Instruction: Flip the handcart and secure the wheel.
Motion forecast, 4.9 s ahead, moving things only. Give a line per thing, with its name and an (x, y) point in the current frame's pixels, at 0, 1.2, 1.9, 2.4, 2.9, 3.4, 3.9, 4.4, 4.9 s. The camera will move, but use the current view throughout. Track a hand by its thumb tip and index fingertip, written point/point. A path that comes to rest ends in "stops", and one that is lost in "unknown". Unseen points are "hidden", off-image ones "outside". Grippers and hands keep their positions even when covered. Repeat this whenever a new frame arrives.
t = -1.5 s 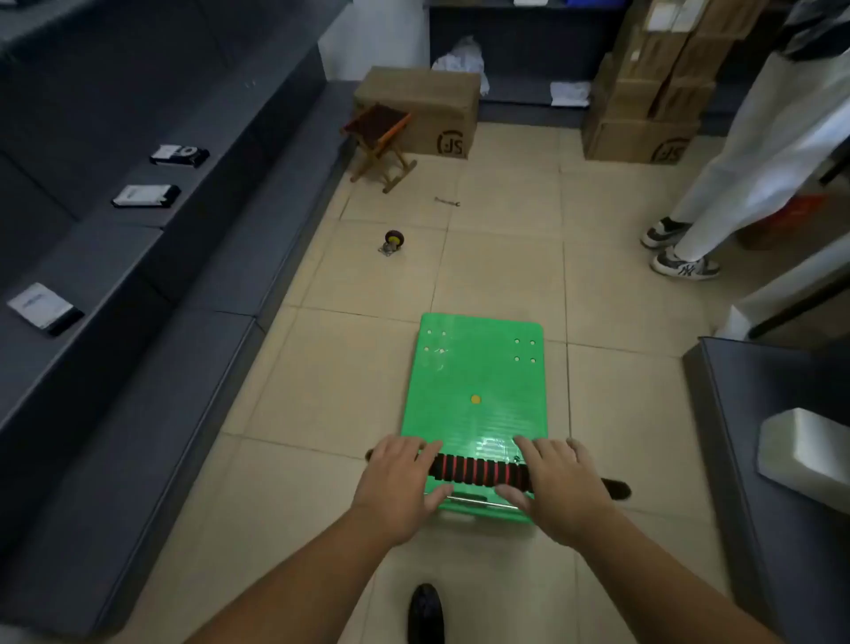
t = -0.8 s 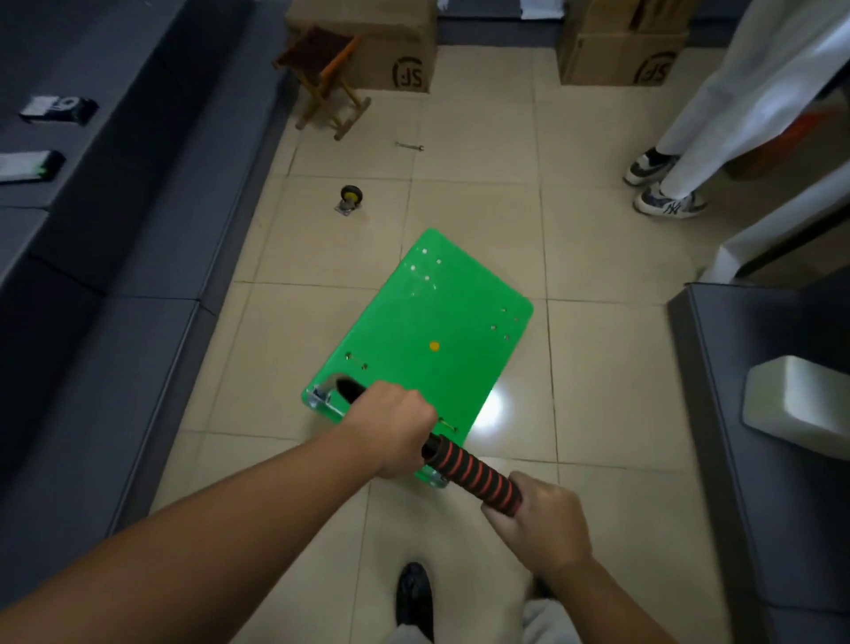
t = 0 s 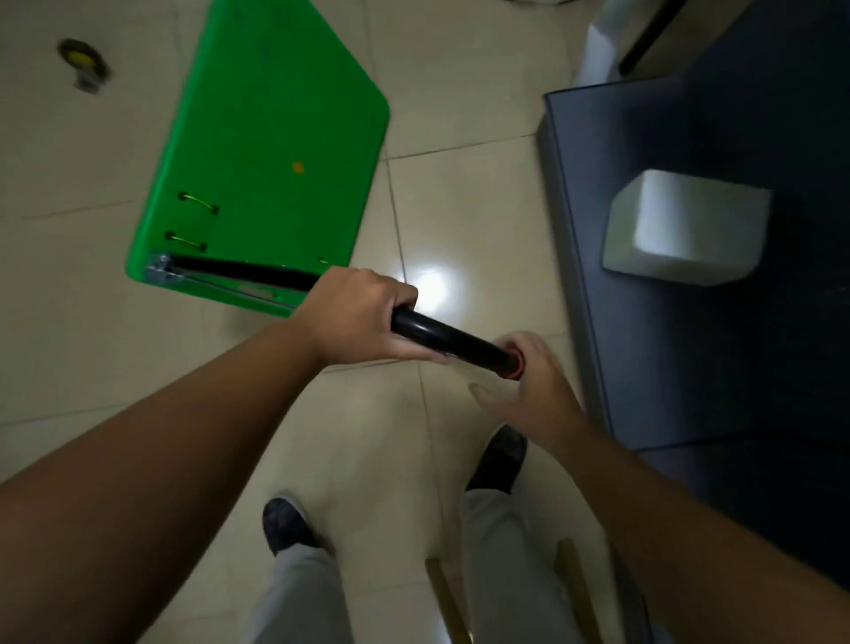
green handcart with black handle: (272, 166) (177, 178) (145, 190) (126, 141) (121, 126) (121, 126) (124, 118) (123, 102) (109, 25)
left hand: (442, 355)/(386, 329) (289, 328)/(283, 323) (251, 333)/(264, 314) (165, 254)/(163, 239) (114, 32)/(109, 25) outside outside outside outside
right hand: (476, 388)/(496, 361) (366, 373)/(374, 382) (281, 349)/(292, 338) (180, 107)/(184, 97) outside outside outside outside outside

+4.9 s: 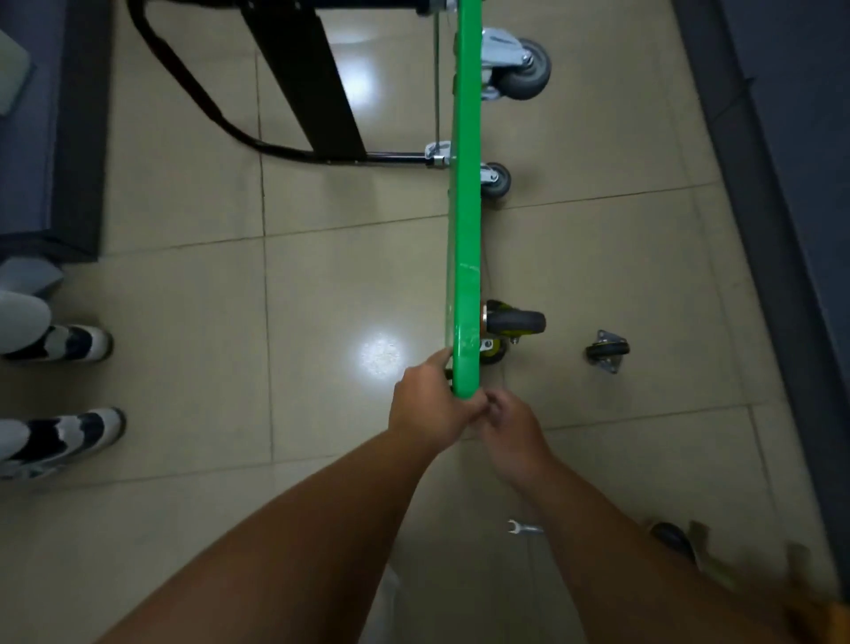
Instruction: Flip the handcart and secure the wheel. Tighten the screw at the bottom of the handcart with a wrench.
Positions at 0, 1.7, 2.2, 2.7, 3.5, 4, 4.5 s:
green handcart with black handle: (466, 199) (541, 329) (557, 333) (547, 350) (552, 351) (557, 349) (576, 340)
silver wrench: (530, 528) (530, 528) (530, 528) (530, 528) (549, 489) (633, 484) (743, 419)
left hand: (485, 393)/(463, 349) (710, 547)/(640, 481) (699, 502)/(648, 456) (692, 502)/(640, 462) (696, 499)/(637, 462) (712, 496)/(653, 455) (753, 485)/(682, 449)
right hand: (471, 413)/(468, 405) (672, 560)/(654, 538) unknown

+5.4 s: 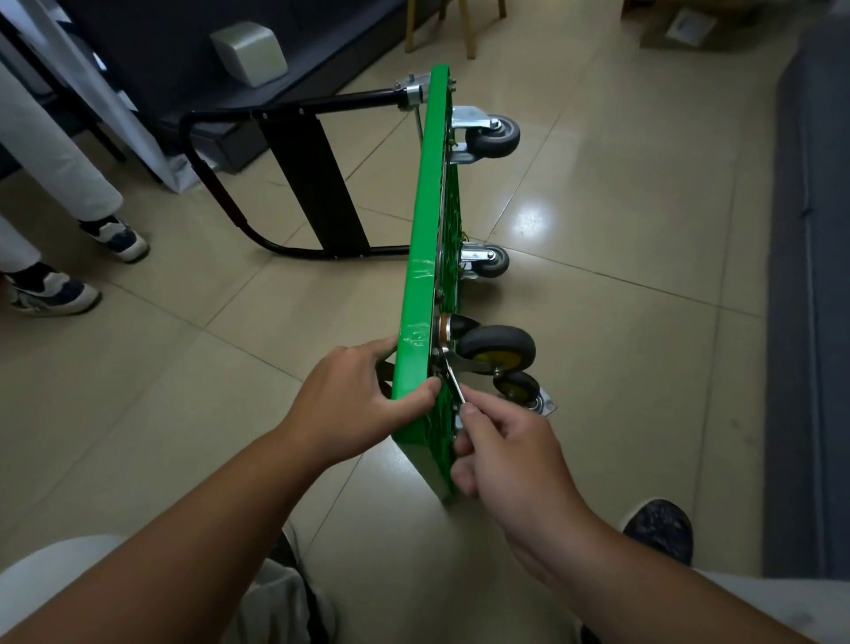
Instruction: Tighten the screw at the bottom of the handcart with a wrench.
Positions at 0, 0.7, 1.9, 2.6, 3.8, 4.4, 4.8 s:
green handcart with black handle: (430, 266) (420, 273) (415, 266) (412, 259) (410, 267) stops
silver wrench: (458, 390) (437, 395) (433, 384) (438, 398) (440, 381) (421, 364) (442, 339)
left hand: (440, 378)/(429, 346) (428, 360)/(430, 357) (415, 358)/(415, 333) (407, 333)/(400, 284) (385, 318)/(404, 292) (390, 321)/(399, 287) (395, 321)/(405, 292)
right hand: (467, 407)/(449, 382) (440, 401)/(421, 370) (429, 397)/(431, 357) (447, 414)/(438, 390) (431, 360)/(403, 374) (425, 369)/(409, 351) (417, 345)/(390, 332)

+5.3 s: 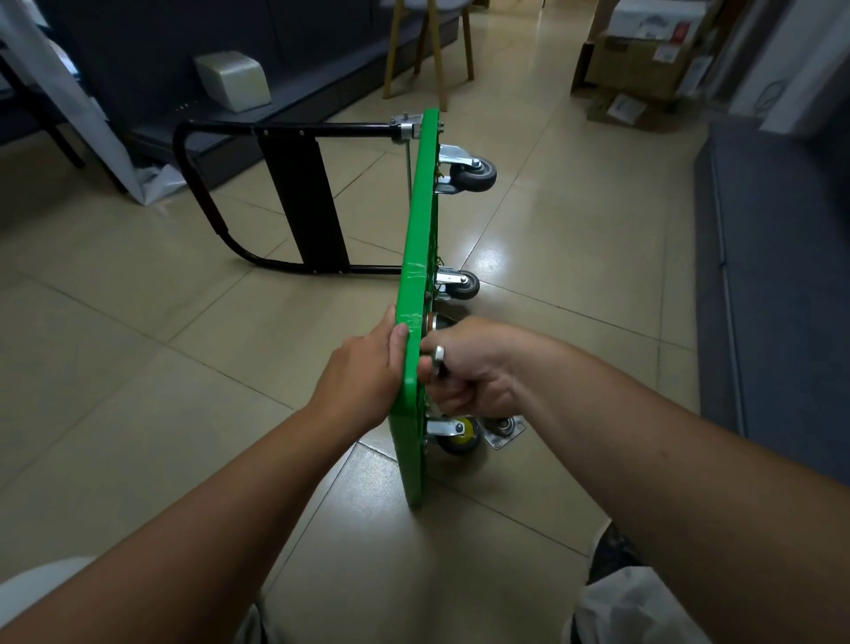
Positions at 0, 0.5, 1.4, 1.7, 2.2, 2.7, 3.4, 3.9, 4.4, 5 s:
silver wrench: (438, 360) (434, 377) (469, 411) (463, 379) (444, 358) (432, 414) (450, 419) (449, 364) (430, 416) (443, 455)
left hand: (400, 324)/(402, 292) (400, 322)/(403, 294) (404, 320)/(412, 294) (404, 321)/(413, 297) (405, 324)/(411, 298) (403, 320)/(407, 293) (423, 371)/(419, 307) (395, 349)/(415, 313) (396, 344)/(399, 305) (426, 375)/(409, 305)
right hand: (420, 358)/(414, 358) (428, 393)/(429, 340) (466, 392)/(458, 395) (444, 357)/(440, 363) (424, 345)/(431, 351) (427, 404)/(428, 350) (448, 401)/(441, 378) (428, 355)/(435, 363) (420, 404)/(409, 382) (442, 454)/(439, 400)

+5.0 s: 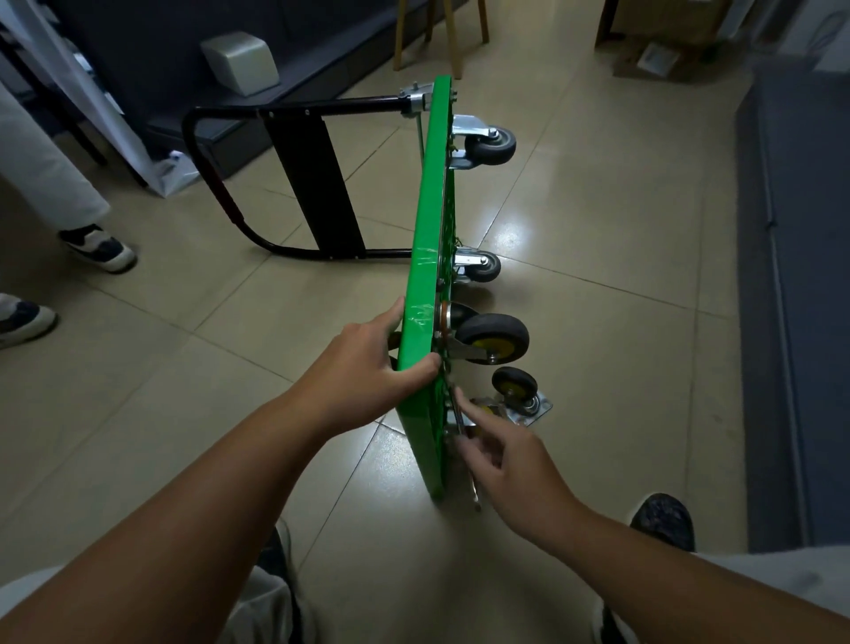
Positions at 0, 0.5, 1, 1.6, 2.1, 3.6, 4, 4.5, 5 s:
green handcart with black handle: (429, 262) (425, 263) (424, 258) (429, 262) (420, 261) stops
silver wrench: (464, 438) (467, 374) (444, 400) (462, 433) (450, 377) (475, 428) (434, 388) (413, 386) (449, 416)
left hand: (441, 355)/(422, 282) (440, 353)/(423, 280) (430, 356)/(420, 278) (447, 374)/(419, 283) (436, 373)/(418, 283) (420, 393)/(405, 288) (404, 393)/(394, 288) (397, 360)/(400, 284) (413, 372)/(397, 285)
right hand: (463, 437)/(458, 381) (449, 356)/(437, 366) (434, 386)/(422, 365) (457, 431)/(452, 376) (437, 357)/(426, 367) (471, 431)/(469, 390) (423, 367)/(413, 370) (406, 367)/(394, 373) (440, 419)/(435, 365)

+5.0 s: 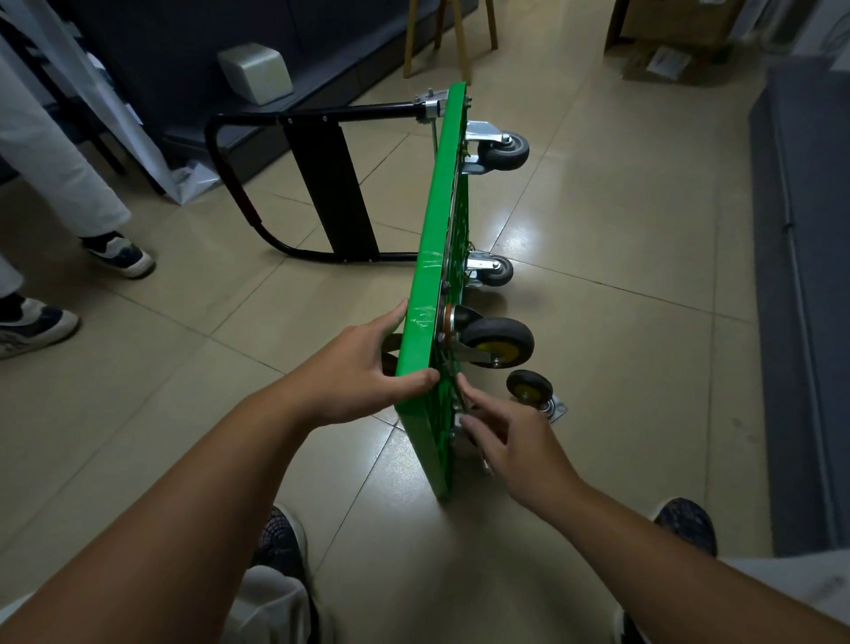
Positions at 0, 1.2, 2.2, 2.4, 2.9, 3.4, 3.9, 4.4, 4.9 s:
silver wrench: (469, 418) (446, 391) (463, 397) (460, 379) (458, 387) (457, 414) (469, 424) (475, 359) (477, 352)
left hand: (435, 374)/(417, 289) (429, 346)/(429, 287) (442, 372)/(423, 291) (439, 367)/(425, 289) (440, 362)/(429, 289) (451, 376)/(422, 286) (448, 379)/(424, 289) (439, 351)/(429, 293) (417, 335)/(422, 291)
right hand: (460, 421)/(455, 368) (439, 368)/(423, 372) (453, 388)/(450, 371) (444, 368)/(442, 360) (442, 366)/(436, 361) (453, 423)/(450, 359) (465, 424)/(462, 382) (460, 348)/(451, 354) (462, 347)/(455, 358)

